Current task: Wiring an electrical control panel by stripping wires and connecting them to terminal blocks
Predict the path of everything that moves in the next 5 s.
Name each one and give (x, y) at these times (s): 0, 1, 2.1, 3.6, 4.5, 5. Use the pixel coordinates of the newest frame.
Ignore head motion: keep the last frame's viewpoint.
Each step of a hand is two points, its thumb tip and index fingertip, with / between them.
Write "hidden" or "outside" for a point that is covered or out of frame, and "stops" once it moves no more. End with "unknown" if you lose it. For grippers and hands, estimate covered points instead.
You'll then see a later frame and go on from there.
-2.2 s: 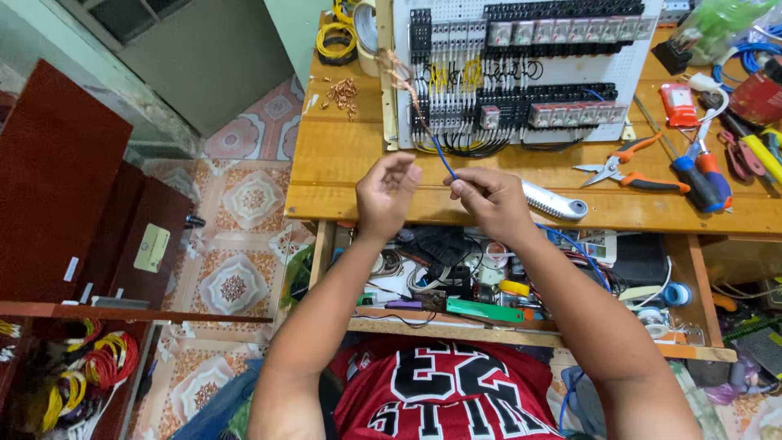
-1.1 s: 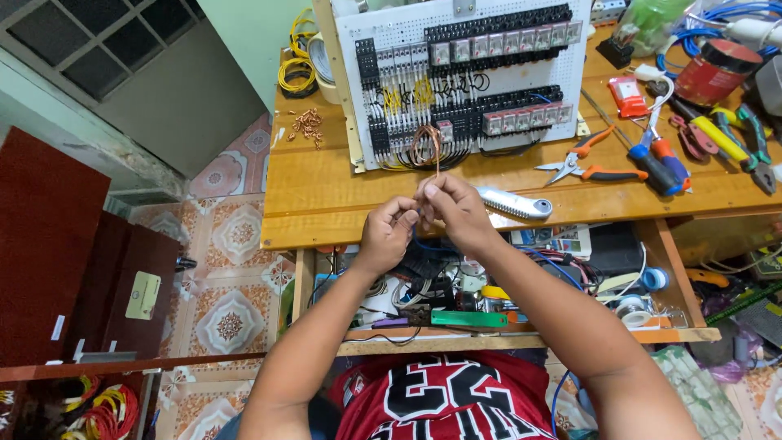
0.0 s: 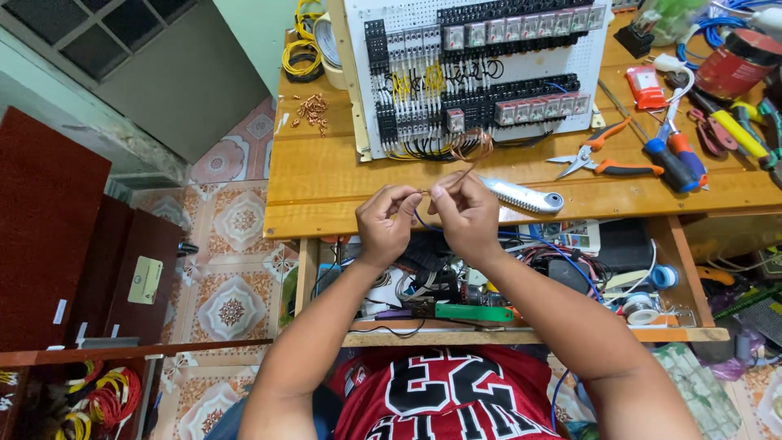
blue wire with coiled bare copper end: (422, 220) (435, 202) (421, 202) (426, 235) (417, 233) (417, 233)
white utility knife: (523, 196) (523, 196) (523, 196) (495, 191) (428, 201) (427, 194)
left hand: (416, 192)/(415, 191) (430, 199)/(434, 195) (414, 195)/(426, 210) (379, 178)/(390, 183) (404, 190)/(405, 175) (412, 197)/(414, 182)
right hand: (433, 187)/(434, 207) (434, 187)/(436, 190) (447, 175)/(448, 178) (490, 213)/(497, 184) (419, 211)/(412, 182) (426, 204)/(418, 174)

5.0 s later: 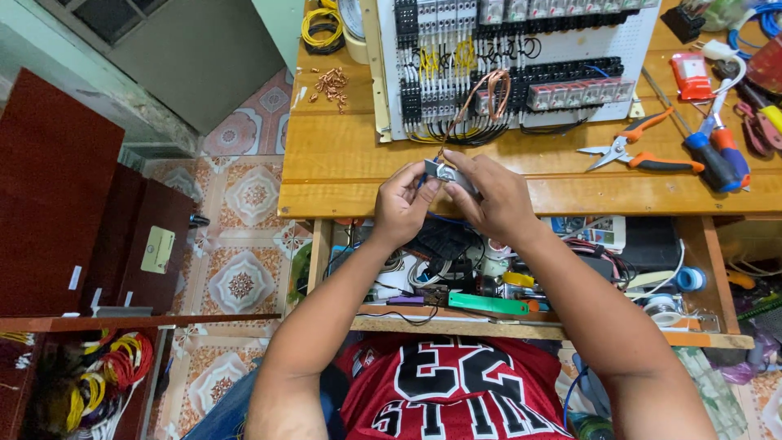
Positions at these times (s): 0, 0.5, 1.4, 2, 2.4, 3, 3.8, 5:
blue wire with coiled bare copper end: (440, 218) (438, 217) (437, 215) (439, 217) (440, 216) (437, 215) (438, 216) (463, 178)
white utility knife: (455, 177) (450, 178) (454, 181) (457, 182) (458, 181) (456, 184) (459, 183) (352, 146)
left hand: (437, 179)/(439, 164) (433, 178)/(437, 177) (438, 175)/(438, 171) (435, 178)/(436, 180) (436, 179)/(435, 181) (438, 180)/(436, 177) (437, 182)/(435, 184) (337, 133)/(323, 131)
right hand: (451, 187)/(446, 155) (447, 188)/(441, 161) (451, 189)/(443, 163) (452, 188)/(445, 166) (451, 188)/(444, 164) (452, 191)/(444, 169) (454, 190)/(446, 167) (349, 153)/(344, 121)

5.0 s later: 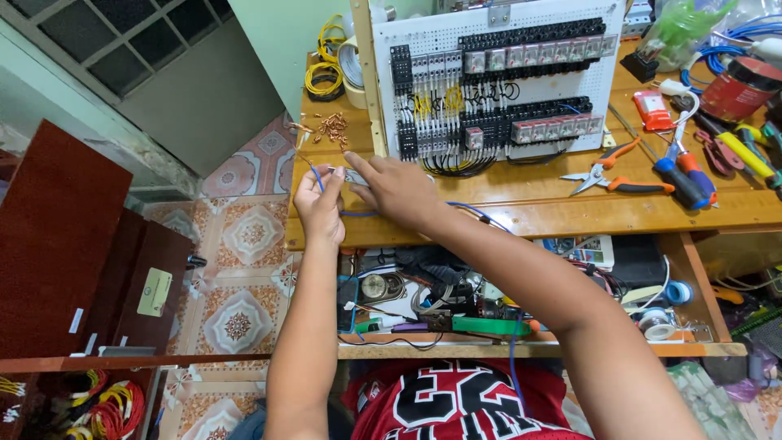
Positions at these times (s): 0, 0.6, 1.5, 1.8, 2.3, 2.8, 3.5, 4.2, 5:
blue wire with coiled bare copper end: (458, 205) (465, 207) (430, 201) (430, 199) (429, 198) (461, 202) (456, 205) (438, 201) (437, 201)
white utility knife: (359, 178) (381, 199) (498, 188) (519, 185) (516, 189) (510, 186) (534, 193) stops
left hand: (341, 169)/(328, 167) (332, 165)/(320, 163) (329, 169)/(320, 163) (330, 172)/(320, 161) (326, 167)/(336, 160) (397, 175)/(406, 166) (329, 173)/(336, 159) (322, 183)/(323, 184) (325, 185)/(323, 177)
right hand: (354, 186)/(350, 158) (371, 207)/(366, 184) (488, 197)/(484, 175) (510, 197)/(510, 176) (510, 203)/(509, 181) (499, 197)/(506, 175) (343, 170)/(347, 166) (308, 182)/(309, 171) (314, 168)/(323, 162)

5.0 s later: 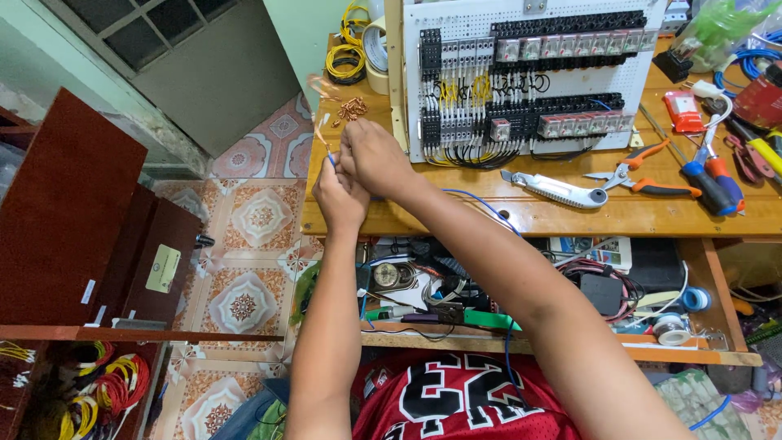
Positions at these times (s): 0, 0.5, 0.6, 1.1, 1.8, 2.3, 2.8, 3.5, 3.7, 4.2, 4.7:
blue wire with coiled bare copper end: (462, 192) (407, 196) (411, 198) (429, 202) (521, 209) (601, 214) (590, 204) (579, 209) (596, 210) (565, 205) (523, 188)
left hand: (350, 169)/(349, 161) (349, 161)/(350, 161) (354, 159)/(359, 164) (395, 179)/(416, 198) (511, 221)/(505, 224) (501, 203)/(503, 205) (484, 197)/(488, 200) (475, 193)/(478, 202) (485, 197)/(487, 197) (448, 178)/(446, 186) (397, 162)/(406, 166)
right hand: (340, 151)/(349, 145) (363, 148)/(353, 144) (361, 141)/(351, 141) (397, 156)/(395, 159) (520, 198)/(515, 202) (530, 195)/(523, 196) (501, 217)/(500, 209) (508, 223)/(499, 217) (521, 212)/(515, 207) (511, 233)/(495, 231) (631, 191)/(585, 214)

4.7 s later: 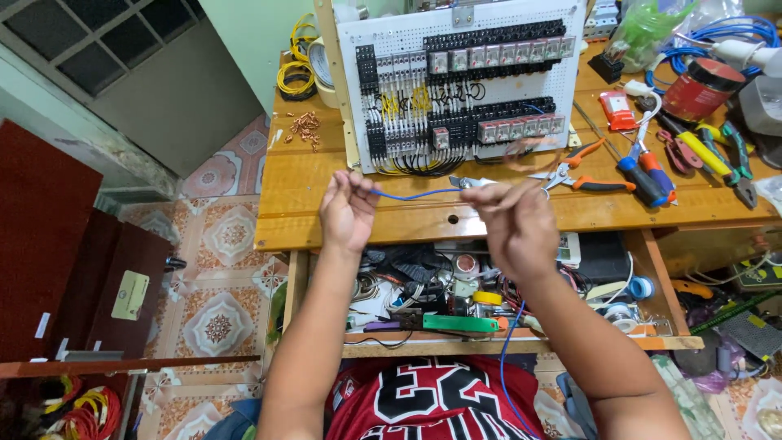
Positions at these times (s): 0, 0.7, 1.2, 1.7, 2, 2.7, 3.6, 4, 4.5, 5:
blue wire with coiled bare copper end: (452, 191) (487, 197) (471, 201) (446, 204) (462, 188) (492, 177) (475, 184) (470, 186) (447, 188) (438, 201)
left hand: (338, 172)/(348, 176) (367, 175)/(367, 183) (313, 204)/(297, 179) (240, 251)/(263, 209) (243, 196)/(277, 179) (271, 196)/(248, 174) (199, 200)/(193, 215) (143, 193)/(132, 163) (396, 220)/(399, 184) (401, 206)/(400, 201)
right hand: (539, 189)/(502, 212) (609, 152)/(578, 175) (512, 129)/(494, 155) (478, 115)/(462, 143) (565, 122)/(550, 142) (585, 136)/(565, 150) (548, 142)/(533, 162) (535, 147)/(523, 168) (498, 164)/(483, 167) (453, 170)/(451, 154)

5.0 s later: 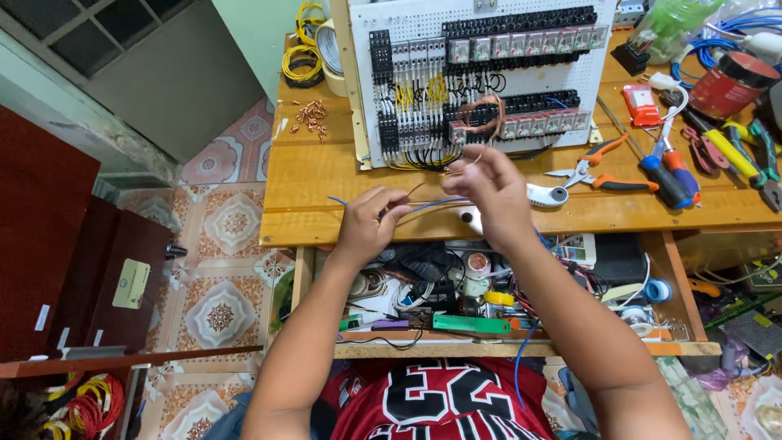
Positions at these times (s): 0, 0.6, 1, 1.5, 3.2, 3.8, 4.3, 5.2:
blue wire with coiled bare copper end: (452, 200) (493, 219) (425, 207) (471, 207) (493, 226) (464, 228) (457, 223) (446, 216)
white utility knife: (538, 193) (538, 193) (538, 193) (538, 193) (538, 193) (538, 193) (498, 197) (485, 234)
left hand: (412, 205)/(411, 200) (394, 198)/(387, 195) (389, 188)/(380, 191) (381, 181)/(373, 187) (381, 194)/(372, 195) (365, 191)/(358, 193) (368, 184)/(360, 187) (363, 180)/(356, 185)
right hand: (469, 169)/(467, 150) (409, 222)/(406, 217) (434, 212)/(432, 207) (523, 219)/(515, 209) (780, 272)/(776, 270) (645, 226)/(652, 211) (513, 190)/(511, 170) (483, 241)/(483, 219)

